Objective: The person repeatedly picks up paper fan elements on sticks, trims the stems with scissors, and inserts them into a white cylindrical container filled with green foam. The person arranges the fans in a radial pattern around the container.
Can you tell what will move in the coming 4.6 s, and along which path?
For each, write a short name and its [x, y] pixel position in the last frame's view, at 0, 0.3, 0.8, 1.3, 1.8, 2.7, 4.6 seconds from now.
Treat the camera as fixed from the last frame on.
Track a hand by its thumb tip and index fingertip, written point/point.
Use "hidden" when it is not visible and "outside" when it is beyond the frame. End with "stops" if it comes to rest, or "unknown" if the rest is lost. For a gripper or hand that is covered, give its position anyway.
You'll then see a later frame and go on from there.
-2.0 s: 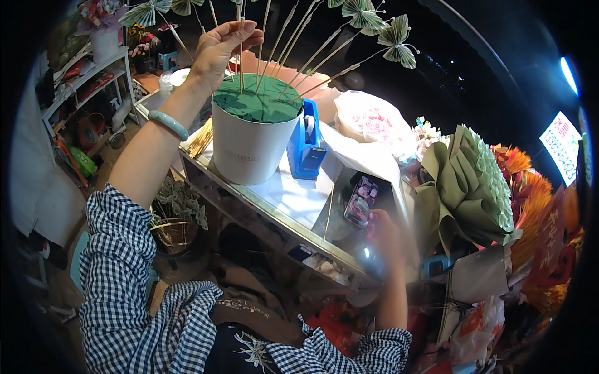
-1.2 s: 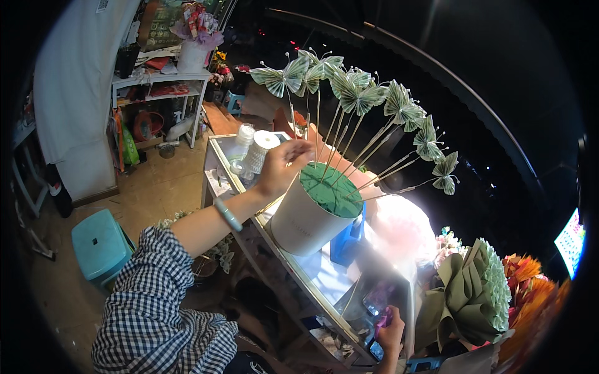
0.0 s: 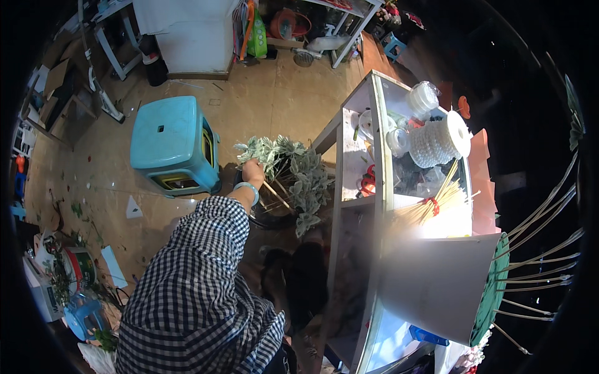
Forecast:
purple-handled scissors: [283, 340] [282, 338] [277, 336] [306, 356] hidden hidden hidden
folded paper butterfly on a stick: hidden hidden hidden [284, 181] [276, 182] [274, 173] [287, 181]
left hand: [263, 166]/[259, 167] [284, 193]/[281, 194] [292, 212]/[292, 212] [286, 185]/[292, 182] [273, 199]/[285, 197] [276, 201]/[283, 194] [273, 206]/[280, 205]
right hand: [270, 335]/[280, 333] [267, 336]/[278, 334] [269, 335]/[279, 331] [301, 360]/[318, 354] unknown

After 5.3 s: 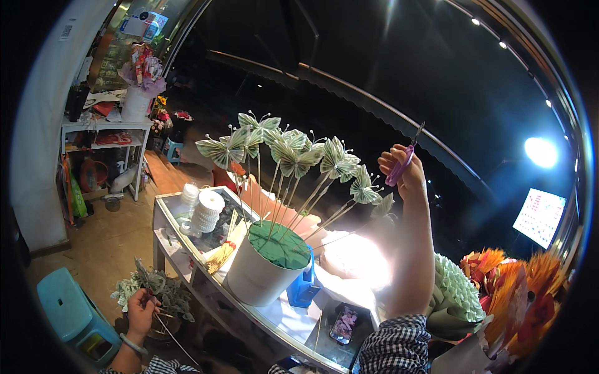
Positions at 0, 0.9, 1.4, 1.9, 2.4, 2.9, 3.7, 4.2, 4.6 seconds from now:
purple-handled scissors: [403, 161] [380, 164] [374, 153] [352, 140] [340, 131] [312, 137] [286, 256] [262, 309] [266, 298]
folded paper butterfly on a stick: [146, 285] [159, 291] [175, 298] [168, 301] [170, 301] [180, 307] [195, 278] [227, 277] [241, 283]
left hand: [153, 299]/[153, 297] [162, 306]/[164, 302] [179, 319]/[179, 313] [183, 321]/[190, 321] [185, 324]/[189, 322] [188, 326]/[191, 325] [202, 303]/[202, 302] [225, 305]/[230, 304] [231, 311]/[236, 305]
right hand: [393, 148]/[394, 146] [369, 156]/[370, 155] [363, 138]/[364, 141] [337, 129]/[337, 129] [322, 121]/[325, 119] [293, 128]/[293, 123] [255, 269]/[261, 241] [249, 293]/[261, 276] [250, 282]/[259, 273]

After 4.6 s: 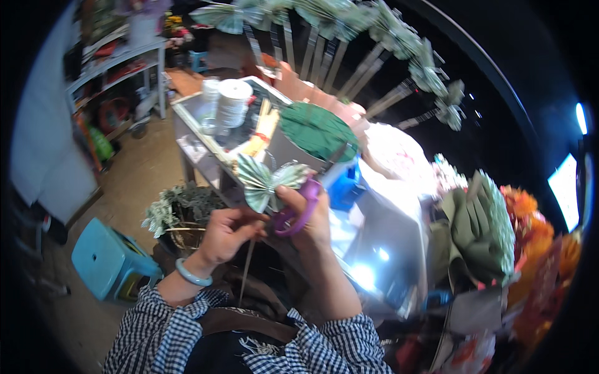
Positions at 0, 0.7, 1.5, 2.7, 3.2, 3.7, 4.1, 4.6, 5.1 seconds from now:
purple-handled scissors: [301, 206] [367, 238] hidden [287, 270] [300, 267] [292, 284] [295, 287] [298, 290] [302, 288]
folded paper butterfly on a stick: [270, 187] [289, 195] [278, 175] [206, 94] [233, 129] [220, 11] outside [304, 36] [300, 48]
left hand: [258, 225]/[265, 215] [259, 229]/[261, 232] [255, 217]/[259, 208] [242, 143]/[245, 141] [282, 193]/[285, 191] [280, 100]/[282, 104] [300, 73]/[300, 75] [311, 104]/[310, 102] [313, 125]/[311, 116]
right hand: [280, 185]/[293, 171] [345, 231]/[357, 221] [383, 265]/[391, 251] [283, 271]/[271, 247] [296, 263]/[281, 247] [283, 287]/[274, 278] unknown

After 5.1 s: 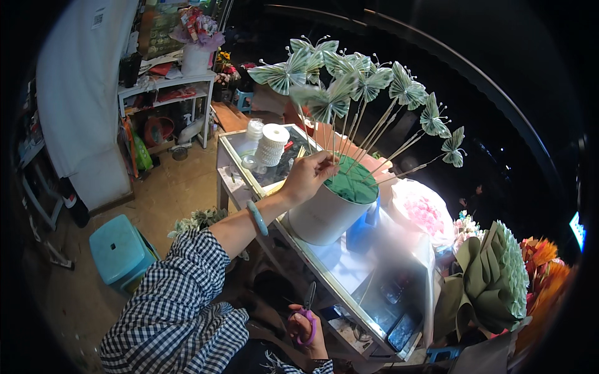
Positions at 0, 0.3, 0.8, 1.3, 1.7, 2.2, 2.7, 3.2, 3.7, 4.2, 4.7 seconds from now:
purple-handled scissors: [307, 316] [307, 315] [300, 314] [301, 315] [299, 322] [281, 331] [287, 333] [289, 313] [314, 263] [326, 266] [347, 264]
folded paper butterfly on a stick: [328, 103] [319, 94] stops
folded paper butterfly on a stick: hidden hidden hidden hidden hidden hidden hidden [222, 226] [292, 237] [310, 238] [332, 235]
left hand: [337, 169]/[336, 161] [326, 173]/[324, 161] [341, 220]/[349, 201] [337, 214]/[343, 199] [325, 218]/[339, 200] [224, 249]/[223, 242] [218, 249]/[221, 245] [216, 227]/[215, 223] [283, 234]/[284, 220] [297, 238]/[301, 237] [301, 273]/[304, 265]
right hand: [296, 314]/[291, 307] [296, 314]/[291, 306] [289, 312]/[285, 306] [292, 314]/[288, 307] [291, 317]/[288, 310] [272, 330]/[282, 326] [274, 333]/[287, 329] [277, 306]/[287, 298] [300, 247]/[318, 233] [315, 248]/[335, 239] [336, 247]/[357, 239]

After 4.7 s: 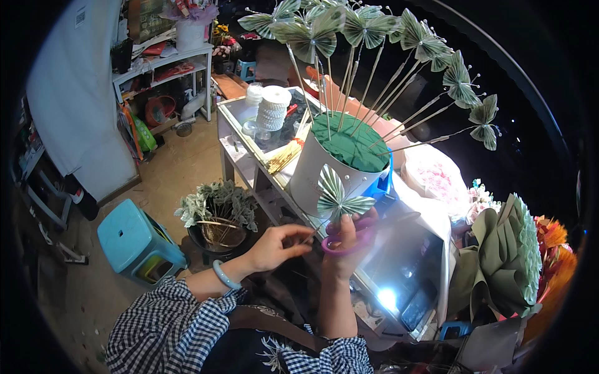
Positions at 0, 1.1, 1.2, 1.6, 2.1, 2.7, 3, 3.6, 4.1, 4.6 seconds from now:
purple-handled scissors: [358, 236] [322, 266] [321, 266] [322, 274] [319, 277] [324, 273] [294, 278] [313, 295] [313, 311] [311, 311]
folded paper butterfly on a stick: [340, 203] [299, 124] [290, 124] [286, 128] [288, 120] [275, 117] [230, 104] [280, 160] [321, 187] [333, 191]
left hand: [308, 246]/[312, 236] [303, 200]/[310, 198] [298, 194]/[308, 192] [302, 193]/[311, 192] [290, 193]/[301, 201] [301, 205]/[308, 203] [284, 184]/[289, 182] [303, 226]/[307, 214] [320, 241]/[326, 217] [321, 239]/[324, 205]
right hand: [345, 217]/[368, 208] [299, 262]/[313, 245] [298, 265]/[311, 247] [305, 262]/[320, 251] [302, 264]/[317, 251] [315, 257]/[332, 243] [277, 281]/[280, 254] [303, 296]/[295, 278] [315, 316]/[294, 302] [315, 314]/[292, 302]

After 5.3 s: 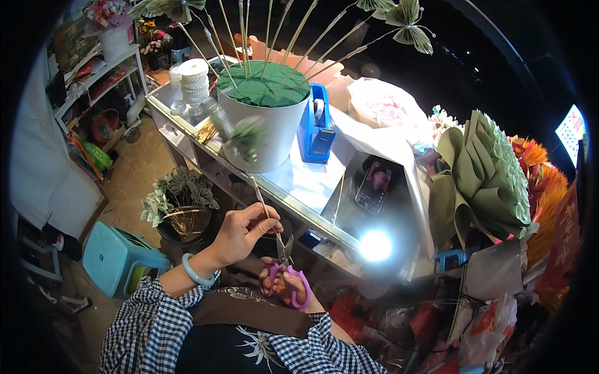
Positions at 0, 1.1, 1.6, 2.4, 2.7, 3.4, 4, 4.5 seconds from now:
purple-handled scissors: [285, 272] [293, 288] [293, 284] [295, 281] [296, 280] [277, 276] [282, 275] [270, 267]
folded paper butterfly on a stick: [239, 140] outside outside outside outside hidden hidden hidden
folded paper butterfly on a stick: hidden hidden hidden hidden hidden hidden [201, 193] [168, 172]
left hand: [273, 221]/[276, 220] [247, 48]/[248, 48] [274, 45]/[270, 45] [269, 70]/[267, 65] [263, 81]/[260, 66] [199, 200]/[200, 201] [199, 196]/[197, 192] [172, 179]/[170, 175]
right hand: [286, 273]/[263, 260] [279, 297]/[275, 283] [277, 293]/[275, 279] unknown

